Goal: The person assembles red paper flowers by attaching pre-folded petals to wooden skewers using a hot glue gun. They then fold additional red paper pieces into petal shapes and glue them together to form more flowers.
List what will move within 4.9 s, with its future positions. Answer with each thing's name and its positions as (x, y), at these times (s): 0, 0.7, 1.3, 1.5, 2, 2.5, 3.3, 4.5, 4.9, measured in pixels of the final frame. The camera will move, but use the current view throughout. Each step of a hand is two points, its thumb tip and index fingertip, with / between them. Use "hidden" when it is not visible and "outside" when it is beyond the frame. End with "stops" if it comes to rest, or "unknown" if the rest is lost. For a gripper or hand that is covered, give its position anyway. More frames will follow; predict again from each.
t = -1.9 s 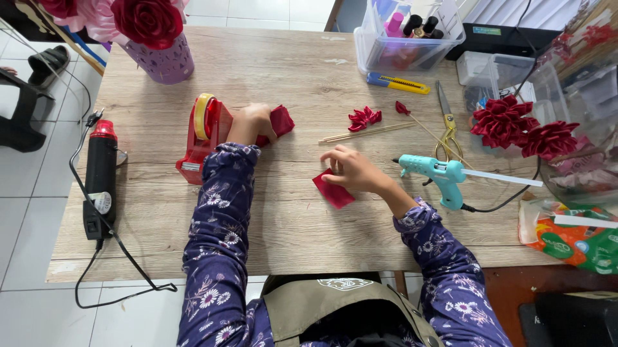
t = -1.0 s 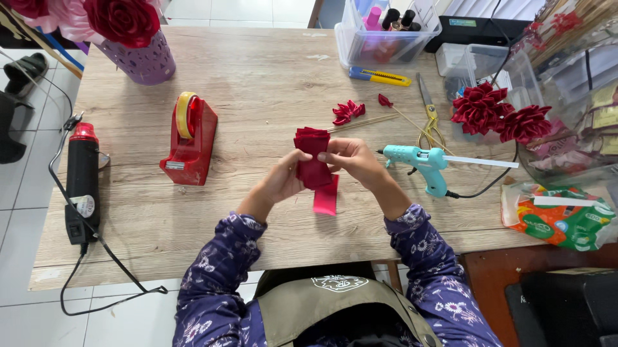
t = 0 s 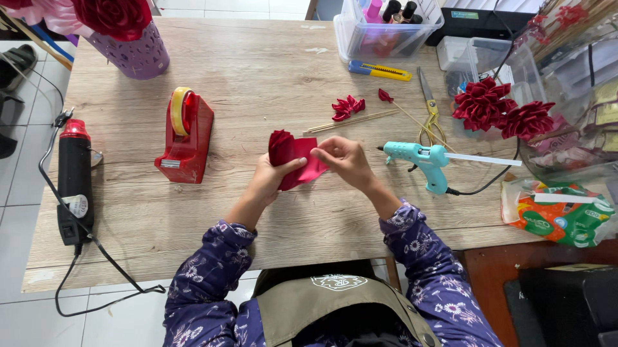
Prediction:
left hand: (311, 156)/(297, 155) (309, 158)/(300, 156) (292, 148)/(285, 148) (306, 157)/(297, 155) (292, 148)/(283, 147) (308, 157)/(297, 152) (297, 153)/(288, 150) (313, 165)/(302, 160) (308, 161)/(300, 154)
right hand: (314, 153)/(317, 151) (316, 156)/(316, 158) (327, 146)/(335, 137) (308, 163)/(313, 157) (329, 151)/(330, 143) (317, 159)/(317, 158) (328, 152)/(331, 148) (309, 165)/(311, 152) (324, 155)/(331, 139)

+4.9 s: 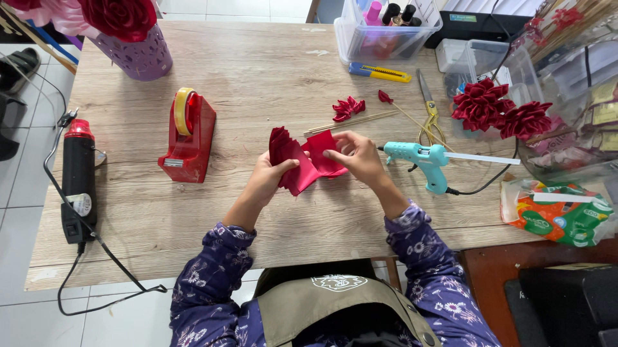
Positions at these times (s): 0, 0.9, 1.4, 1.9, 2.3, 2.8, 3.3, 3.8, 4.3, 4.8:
right hand: (325, 155)/(332, 139) (313, 165)/(317, 158) (325, 156)/(334, 147) (324, 154)/(324, 152) (316, 163)/(316, 154) (313, 165)/(315, 153) (308, 172)/(310, 159) (311, 168)/(315, 153) (327, 148)/(343, 133) (326, 150)/(338, 136)

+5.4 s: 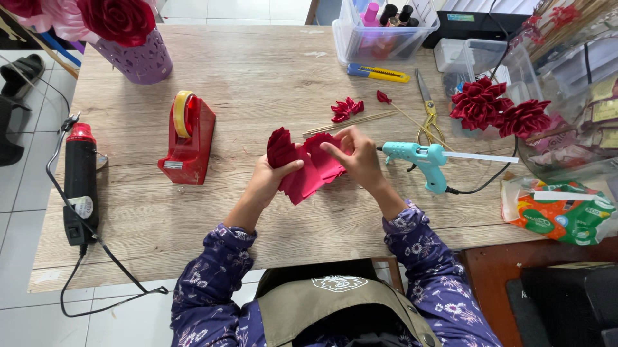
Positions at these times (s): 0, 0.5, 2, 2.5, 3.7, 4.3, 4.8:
stack of red ribbon pieces: (292, 164) (291, 164) (289, 165) (291, 165) (279, 162) (266, 158) (243, 149)
left hand: (312, 160)/(300, 155) (313, 159)/(303, 154) (313, 164)/(302, 156) (313, 163)/(301, 156) (289, 146)/(289, 138) (278, 147)/(281, 141) (261, 150)/(261, 143)
right hand: (321, 146)/(334, 139) (325, 153)/(340, 135) (316, 163)/(316, 152) (315, 163)/(319, 158) (324, 152)/(336, 140) (279, 204)/(256, 140) (249, 146)/(234, 126)

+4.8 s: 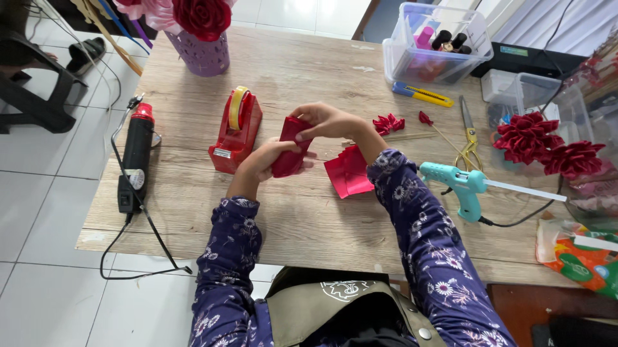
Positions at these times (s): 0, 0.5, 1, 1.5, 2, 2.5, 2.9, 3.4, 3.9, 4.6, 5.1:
stack of red ribbon pieces: (292, 147) (284, 116) (291, 115) stops
loose pile of red ribbon pieces: (350, 173) (350, 173) (364, 168) (371, 204) stops
red ribbon petal piece: hidden hidden hidden (379, 185) (378, 164) (384, 155) (384, 157) (390, 157) (390, 156) (389, 160) (408, 156)
left hand: (305, 151)/(305, 144) (301, 158)/(297, 160) (347, 178)/(345, 146) (359, 194)/(373, 168) (375, 170)/(373, 168) (383, 162)/(381, 157) (384, 168)/(381, 155) (383, 169)/(385, 161) (386, 173)/(386, 155) (384, 170)/(386, 154) (398, 160)/(406, 146)
right hand: (295, 145)/(283, 124) (289, 113)/(286, 79) (370, 169)/(374, 150) (380, 197)/(377, 186) (407, 173)/(399, 147) (385, 169)/(389, 168) (380, 169)/(387, 163) (384, 167)/(389, 165) (383, 168)/(388, 168) (387, 171)/(389, 167) (447, 198)/(467, 185)

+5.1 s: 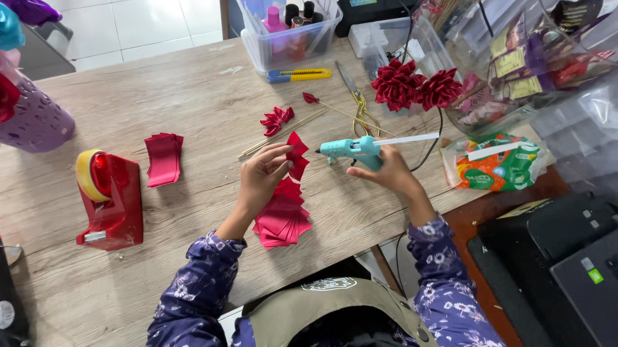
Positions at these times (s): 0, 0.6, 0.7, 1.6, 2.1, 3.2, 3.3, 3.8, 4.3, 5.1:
turquoise hot glue gun: (354, 150) (347, 153) (344, 152) (343, 151) (342, 152) (343, 155) (343, 155) (344, 156) (353, 149) (355, 149)
left hand: (289, 163)/(290, 147) (287, 166)/(291, 151) (287, 167)/(292, 152) (288, 168)/(294, 154) (288, 166)/(294, 152) (285, 164)/(290, 150) (284, 164)/(289, 150) (284, 163)/(288, 149) (289, 168)/(289, 152) (297, 174)/(294, 156)
right hand: (353, 176)/(365, 155) (339, 164)/(350, 164) (336, 161)/(346, 163) (336, 159)/(346, 161) (335, 161)/(346, 162) (336, 164)/(349, 166) (336, 165)/(350, 166) (338, 167)/(352, 167) (346, 162)/(364, 164) (313, 181)/(302, 173)

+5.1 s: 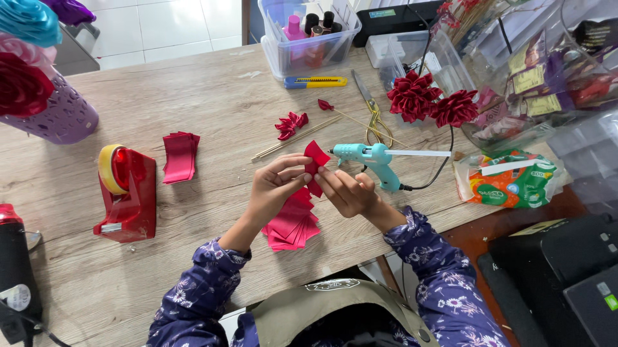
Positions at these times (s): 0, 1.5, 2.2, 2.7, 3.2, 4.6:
left hand: (311, 178)/(309, 159) (311, 172)/(301, 154) (318, 174)/(316, 167) (304, 164)/(305, 162) (301, 164)/(303, 165) (310, 174)/(299, 152)
right hand: (327, 185)/(317, 176) (318, 167)/(321, 161) (313, 177)/(315, 174) (311, 176)/(311, 170) (313, 173)/(318, 174) (323, 176)/(319, 176)

